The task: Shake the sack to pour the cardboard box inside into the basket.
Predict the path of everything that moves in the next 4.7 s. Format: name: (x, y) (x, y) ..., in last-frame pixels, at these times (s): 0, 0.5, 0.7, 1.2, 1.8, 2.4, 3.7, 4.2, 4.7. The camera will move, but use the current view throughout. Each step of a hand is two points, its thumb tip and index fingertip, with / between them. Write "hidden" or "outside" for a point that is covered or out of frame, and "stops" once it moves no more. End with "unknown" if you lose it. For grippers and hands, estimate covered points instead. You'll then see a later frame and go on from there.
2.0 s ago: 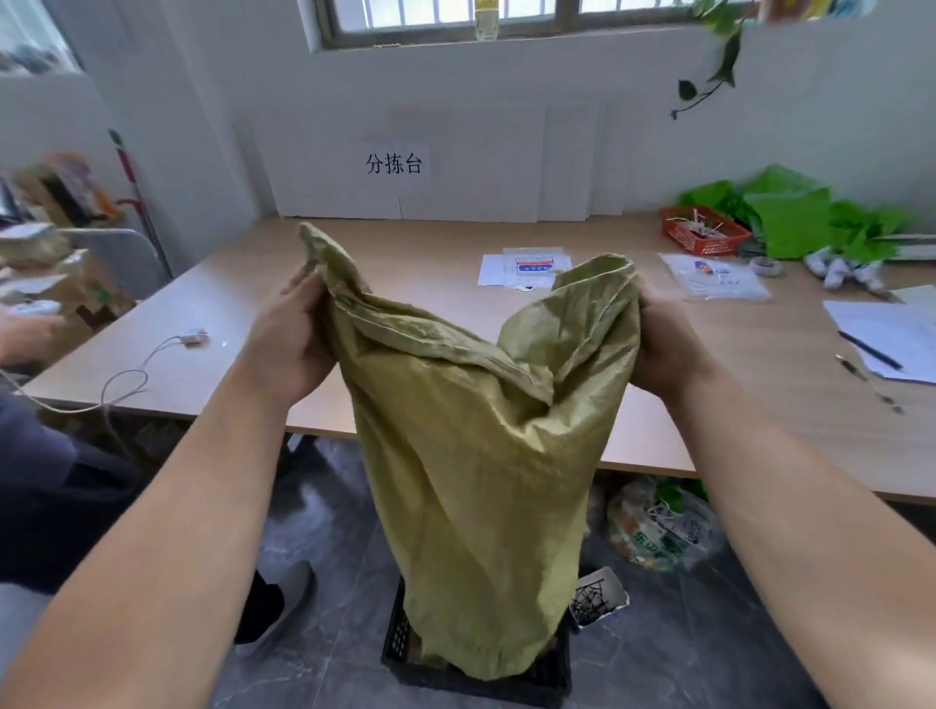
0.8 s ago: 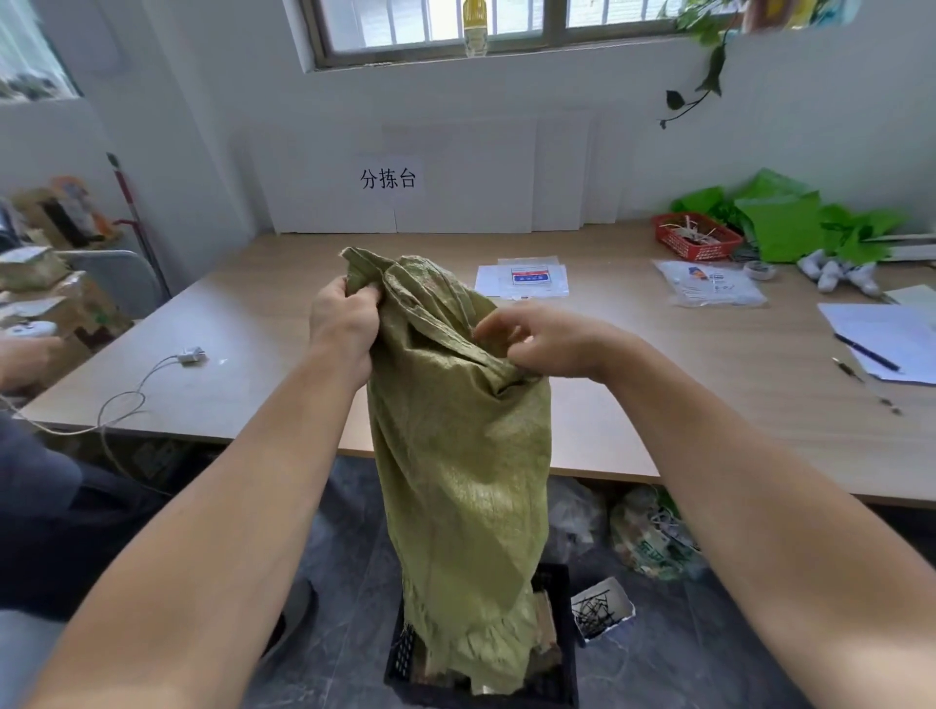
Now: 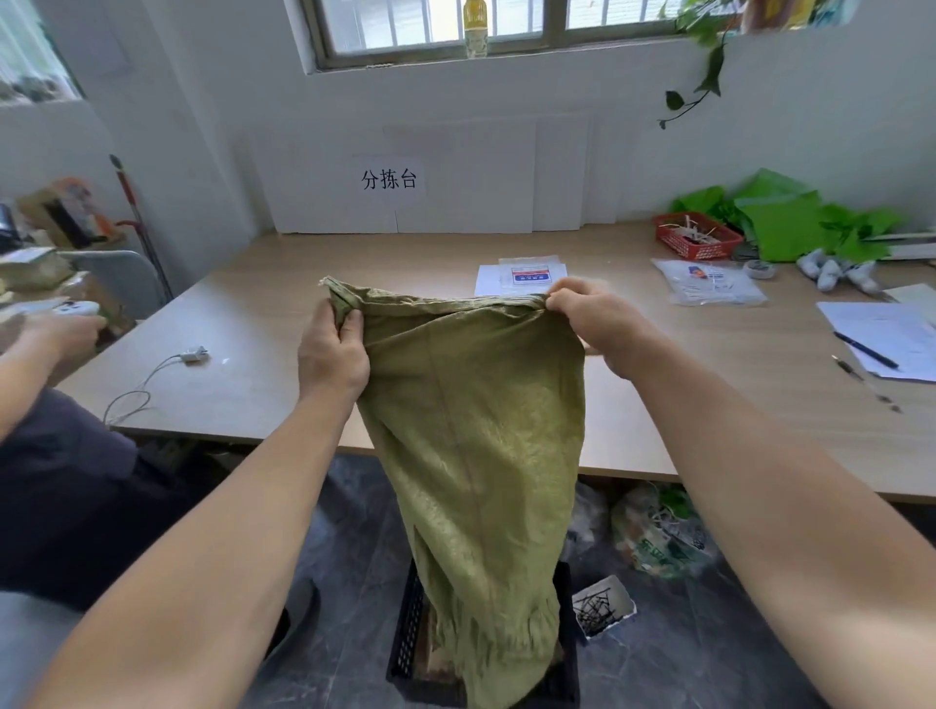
olive green woven sack: (475, 460) (466, 420) (474, 414) (467, 395) (488, 418) (476, 479) (481, 472) (473, 489) (498, 492)
left hand: (350, 306)/(352, 307) (342, 248)/(345, 258) (369, 265)/(367, 259) (355, 267)/(350, 236) (395, 299)/(409, 285) (378, 326)/(392, 325) (392, 337)/(405, 354) (365, 375)/(387, 368) (387, 339)/(406, 328)
right hand: (549, 300)/(538, 313) (544, 220)/(530, 230) (539, 221)/(525, 232) (569, 220)/(582, 188) (555, 268)/(551, 275) (524, 389)/(537, 381) (551, 316)/(572, 274) (526, 388)/(509, 266) (548, 349)/(540, 345)

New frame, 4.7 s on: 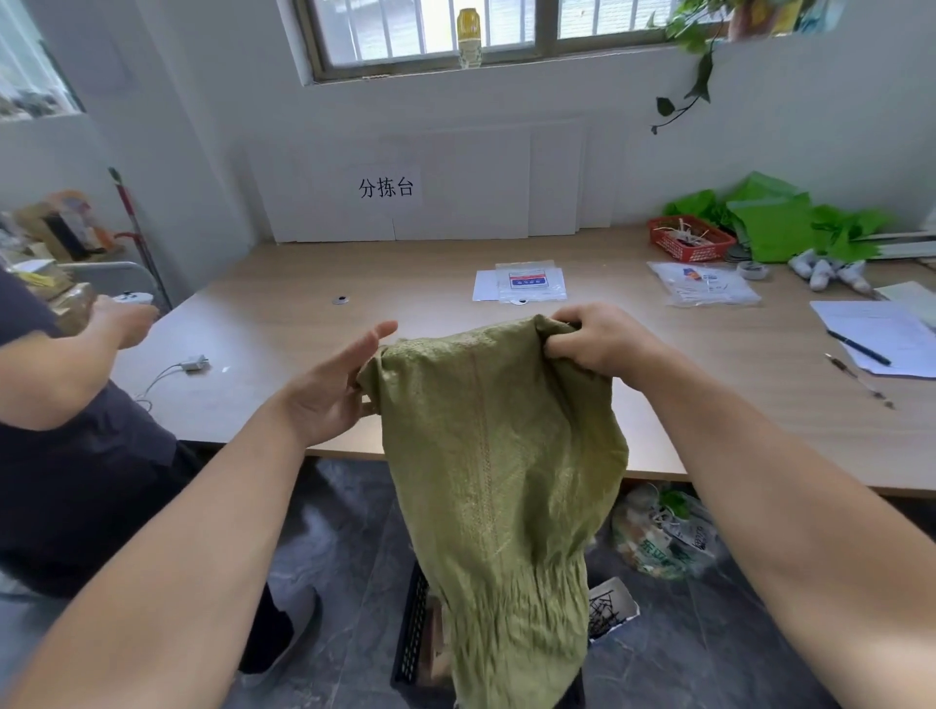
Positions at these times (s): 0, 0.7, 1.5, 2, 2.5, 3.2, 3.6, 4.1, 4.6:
olive green woven sack: (500, 490) (456, 482) (474, 491) (474, 495) (487, 483) (460, 480) (460, 475) (434, 466) (451, 474)
left hand: (390, 341)/(407, 331) (377, 339)/(400, 349) (360, 349)/(381, 361) (375, 327)/(375, 334) (391, 354)/(393, 343) (372, 338)/(390, 365) (386, 357)/(377, 298) (349, 329)/(360, 334) (361, 333)/(354, 306)
right hand: (546, 350)/(538, 346) (556, 343)/(556, 308) (531, 377)/(525, 281) (539, 347)/(545, 357) (546, 316)/(567, 271) (547, 336)/(587, 262) (562, 318)/(556, 299) (533, 370)/(539, 290) (555, 320)/(568, 303)

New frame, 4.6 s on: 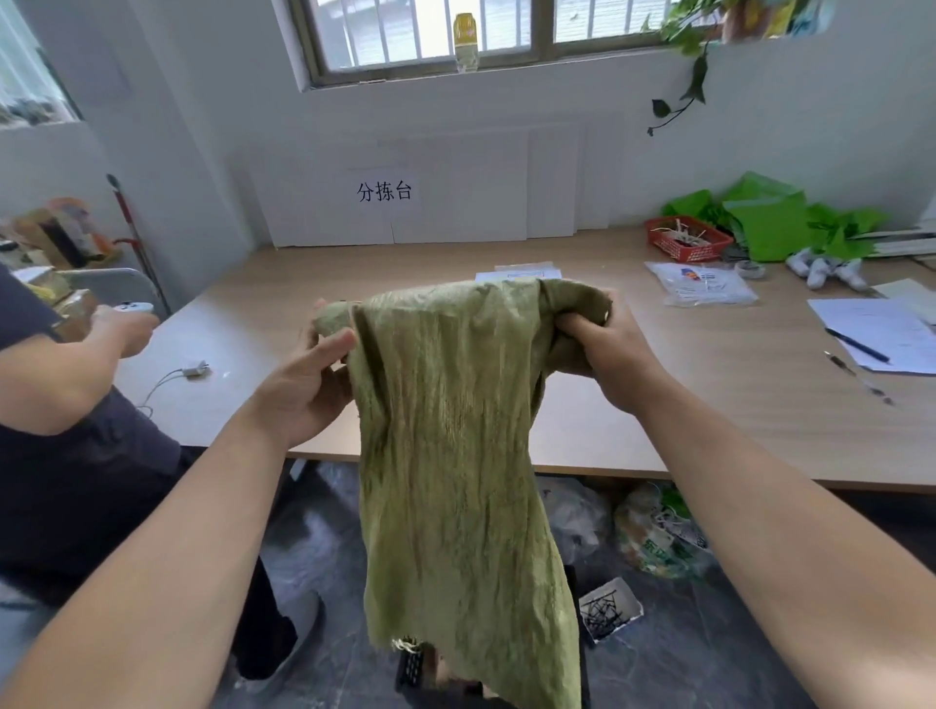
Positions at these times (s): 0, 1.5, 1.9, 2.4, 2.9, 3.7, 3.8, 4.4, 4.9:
olive green woven sack: (456, 475) (477, 451) (482, 433) (487, 412) (480, 391) (469, 387) (473, 382) (455, 363) (463, 396)
left hand: (366, 336)/(358, 310) (405, 367)/(382, 325) (383, 344)/(369, 336) (412, 383)/(373, 296) (379, 366)/(383, 354) (370, 334)/(373, 341) (396, 377)/(366, 323) (372, 389)/(357, 390) (397, 408)/(380, 437)
right hand: (558, 320)/(571, 303) (552, 318)/(545, 313) (523, 361)/(552, 270) (534, 327)/(565, 295) (534, 359)/(575, 253) (537, 348)/(581, 299) (537, 347)/(583, 291) (532, 368)/(526, 306) (543, 402)/(545, 385)

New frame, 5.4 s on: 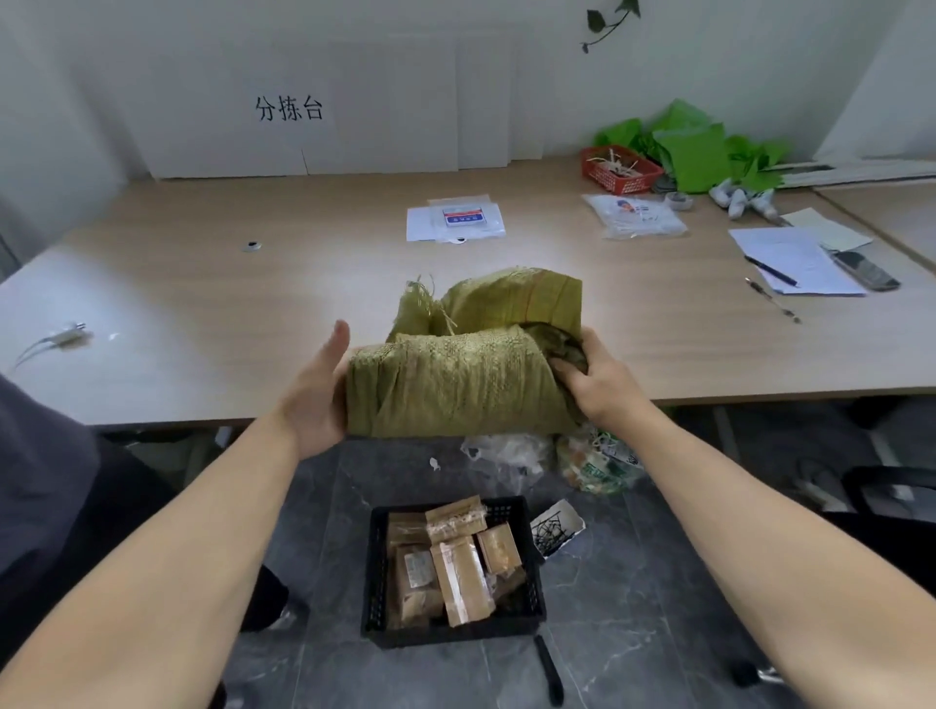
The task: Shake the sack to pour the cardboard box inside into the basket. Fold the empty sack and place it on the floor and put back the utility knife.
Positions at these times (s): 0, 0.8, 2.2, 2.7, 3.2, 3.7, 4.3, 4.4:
olive green woven sack: (465, 365) (593, 507) (580, 588) (584, 586) stops
black and green utility knife: (550, 670) (550, 670) (550, 670) (550, 670) (550, 670) (553, 669) (564, 672) (574, 675)
left hand: (352, 323)/(408, 357) (541, 523)/(547, 528) (554, 592)/(536, 589) (559, 587)/(538, 579) (557, 630)/(552, 619) (540, 652)/(546, 667) (543, 652)/(567, 664) (551, 653)/(577, 667)
right hand: (549, 356)/(552, 332) (669, 487)/(649, 459) (616, 581)/(618, 583) (620, 575)/(623, 562) (580, 639)/(582, 651) (560, 661)/(555, 663) (566, 658)/(558, 671) (575, 658)/(566, 674)

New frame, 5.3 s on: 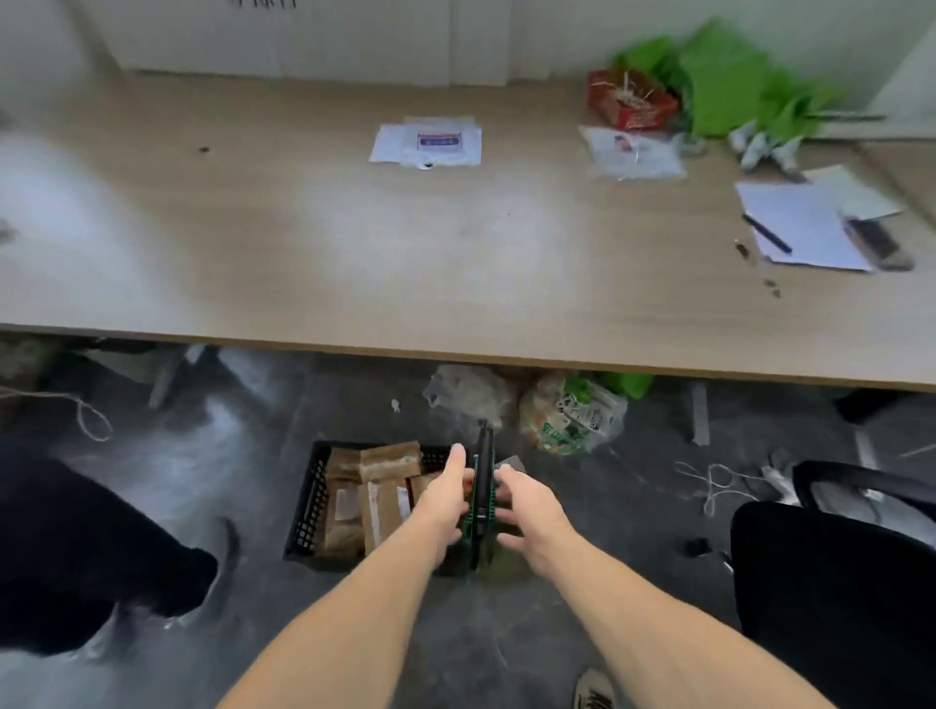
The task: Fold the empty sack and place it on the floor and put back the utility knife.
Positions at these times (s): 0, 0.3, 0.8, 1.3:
black and green utility knife: (483, 490) (487, 399) (504, 312) (505, 310)
left hand: (459, 449)/(492, 478) (462, 359)/(495, 390) (495, 265)/(526, 291) (500, 267)/(524, 286)
right hand: (498, 470)/(483, 477) (510, 373)/(482, 388) (527, 276)/(505, 294) (524, 268)/(509, 287)

